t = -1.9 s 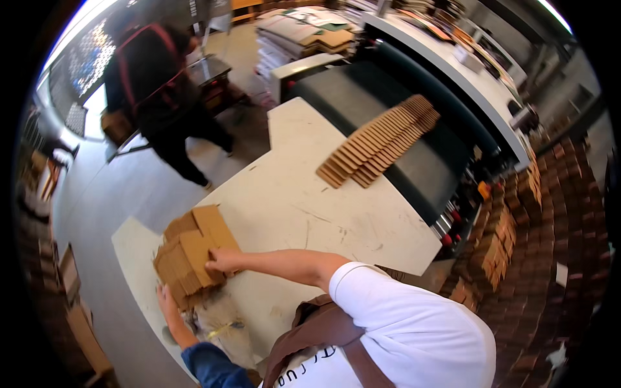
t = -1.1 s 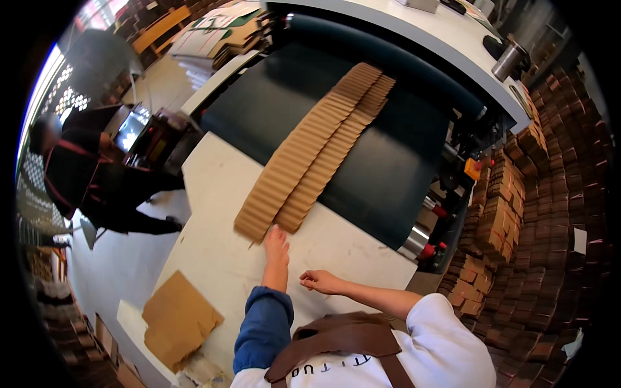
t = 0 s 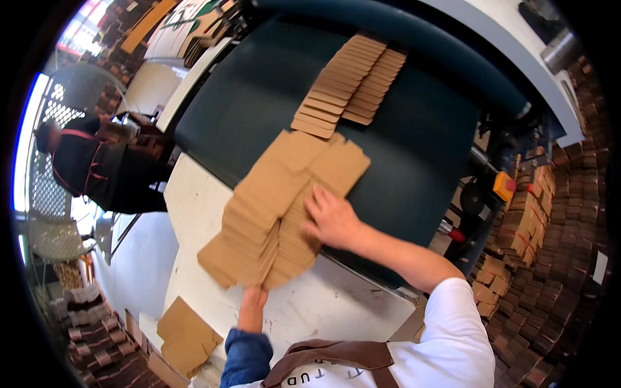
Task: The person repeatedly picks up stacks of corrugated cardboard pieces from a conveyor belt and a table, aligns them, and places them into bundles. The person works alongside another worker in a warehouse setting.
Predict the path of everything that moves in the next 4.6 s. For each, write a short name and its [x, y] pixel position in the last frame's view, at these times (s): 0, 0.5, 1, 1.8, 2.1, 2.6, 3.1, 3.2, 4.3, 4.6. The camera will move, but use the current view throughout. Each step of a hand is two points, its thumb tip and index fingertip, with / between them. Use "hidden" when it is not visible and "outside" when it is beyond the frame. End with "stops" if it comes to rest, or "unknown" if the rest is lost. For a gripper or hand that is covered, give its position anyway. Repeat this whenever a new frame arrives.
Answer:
stack of brown cardboard blanks: [281, 211] [291, 168] [296, 270] [301, 304] [302, 307] [299, 289] [289, 282] [282, 289] [279, 308] [278, 314]
left hand: [254, 257]/[256, 249] [292, 257]/[251, 214] [230, 364]/[226, 335] [224, 347]/[244, 332] [216, 341]/[216, 327] [240, 357]/[227, 342] [275, 338]/[257, 328] [274, 340]/[257, 331] [268, 250]/[279, 244] [255, 261]/[264, 252]
right hand: [307, 225]/[311, 198] [301, 190]/[295, 174] [248, 333]/[260, 319] [269, 366]/[275, 336] [268, 357]/[275, 334] [264, 335]/[266, 329] [296, 313]/[303, 296] [281, 328]/[287, 303] [281, 336]/[289, 308] [285, 331]/[288, 307]

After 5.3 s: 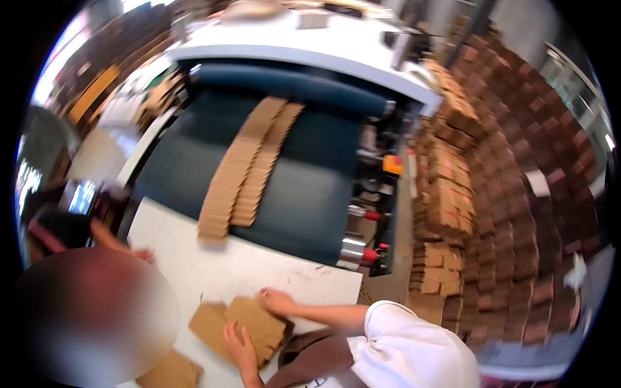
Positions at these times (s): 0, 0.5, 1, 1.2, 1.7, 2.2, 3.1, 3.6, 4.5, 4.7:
stack of brown cardboard blanks: [241, 330] [240, 324] [221, 322] [194, 313] [172, 350] [174, 341] [178, 338] [178, 338] hidden hidden
left hand: [245, 326]/[237, 318] [244, 346]/[227, 344] [210, 350]/[199, 338] [177, 342]/[176, 331] [159, 380]/[155, 376] [181, 382]/[169, 379] [251, 364]/[241, 354] [256, 361]/[246, 351] [246, 344]/[236, 335] [239, 301]/[234, 295]
right hand: [257, 298]/[261, 294] [262, 306]/[267, 308] [219, 328]/[224, 320] [181, 320]/[191, 311] [163, 353]/[166, 334] [183, 353]/[183, 338] [279, 331]/[273, 309] [283, 325]/[274, 305] [273, 323]/[269, 307] [273, 322]/[269, 308]

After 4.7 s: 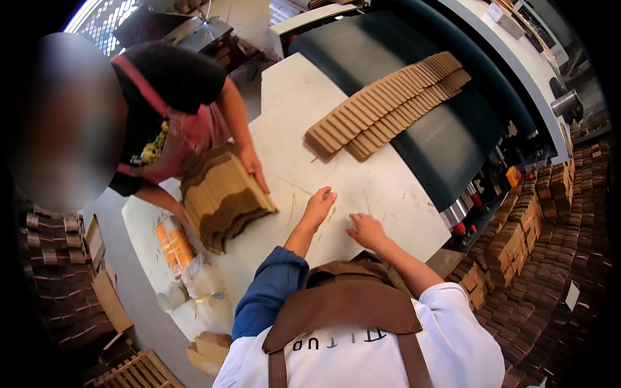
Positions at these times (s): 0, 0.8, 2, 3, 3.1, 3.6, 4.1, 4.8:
stack of brown cardboard blanks: [388, 107] [394, 99] [410, 100] [344, 217] [345, 213] [346, 203] [334, 204] [345, 204]
left hand: [335, 196]/[329, 188] [359, 129]/[354, 125] [408, 135]/[392, 96] [333, 171]/[337, 159] [342, 162]/[351, 163] [309, 211]/[308, 200] [309, 213]/[304, 201] [360, 209]/[344, 195]
right hand: [349, 230]/[352, 217] [429, 110]/[433, 104] [424, 105]/[413, 104] [372, 224]/[372, 201] [374, 224]/[372, 202] [377, 218]/[371, 201] [362, 206]/[353, 195] [380, 194]/[381, 187]

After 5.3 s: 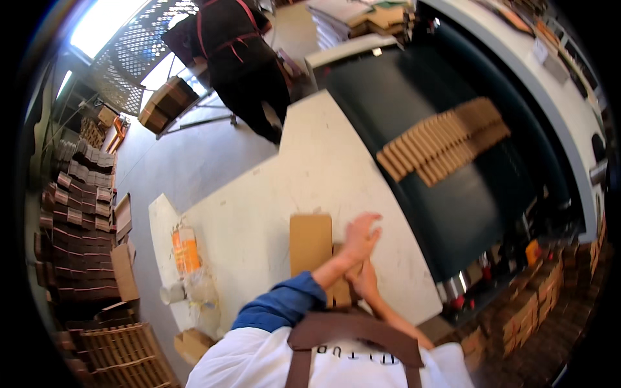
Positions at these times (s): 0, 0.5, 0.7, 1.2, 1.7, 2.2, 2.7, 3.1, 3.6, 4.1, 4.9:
stack of brown cardboard blanks: [318, 257] [320, 248] [328, 270] [327, 243] [336, 254] [292, 260] [199, 238] [208, 236] stops
stack of brown cardboard blanks: [443, 141] [443, 141] [443, 141] [443, 141] [443, 141] [443, 141] [443, 141] [443, 141] [443, 141] [429, 144] [423, 153]
left hand: [377, 231]/[377, 218] [391, 194]/[400, 196] [389, 194]/[397, 193] [401, 190]/[405, 186] [340, 272]/[329, 259] [271, 273]/[267, 253] [172, 251]/[182, 246] [165, 253]/[164, 246] [363, 211]/[363, 209] [376, 176]/[374, 175] [395, 186]/[387, 175]
right hand: [345, 271]/[360, 248] [346, 270]/[361, 252] [363, 273]/[374, 271] [356, 262]/[371, 243] [380, 251]/[376, 261] [295, 266]/[304, 251] [192, 245]/[204, 237] [216, 257]/[220, 247] [343, 275]/[345, 272] [443, 203]/[440, 200] [446, 159]/[453, 148]

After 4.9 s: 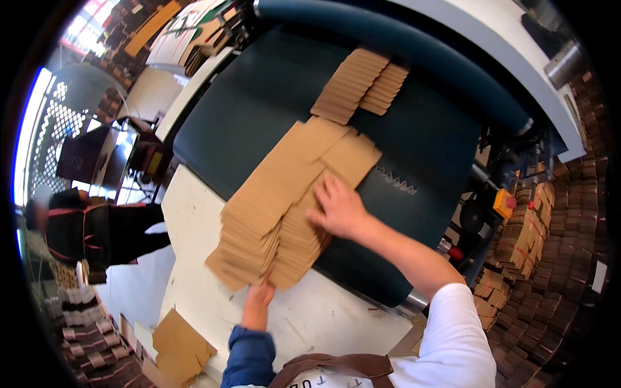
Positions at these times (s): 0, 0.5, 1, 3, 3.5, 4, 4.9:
stack of brown cardboard blanks: [289, 204] [294, 162] [238, 352] [241, 361] [239, 358] [252, 353] [233, 356]
left hand: [273, 262]/[265, 246] [301, 238]/[266, 189] [239, 381]/[222, 343] [226, 366]/[248, 345] [214, 352]/[210, 338] [242, 367]/[235, 350] [234, 366]/[219, 357]
right hand: [315, 204]/[324, 178] [323, 168]/[314, 157] [242, 362]/[248, 327] [274, 375]/[276, 353] [275, 373]/[279, 353] [265, 355]/[272, 342] [255, 334]/[248, 337]

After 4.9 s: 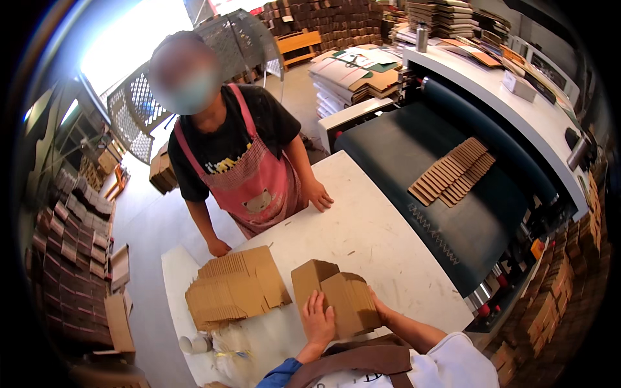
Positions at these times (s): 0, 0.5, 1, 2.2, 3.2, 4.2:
stack of brown cardboard blanks: [335, 299] [352, 296] [352, 293] [345, 295] [346, 292] [260, 266]
left hand: [331, 309]/[322, 295] [366, 303]/[356, 289] [408, 261]/[408, 253] [402, 219]/[410, 218] [336, 314]/[322, 304] [241, 277]/[243, 275]
right hand: [367, 285]/[347, 294] [384, 288]/[388, 278] [380, 309]/[384, 291] [385, 309]/[395, 288] [390, 289]/[391, 292] [280, 264]/[289, 251]

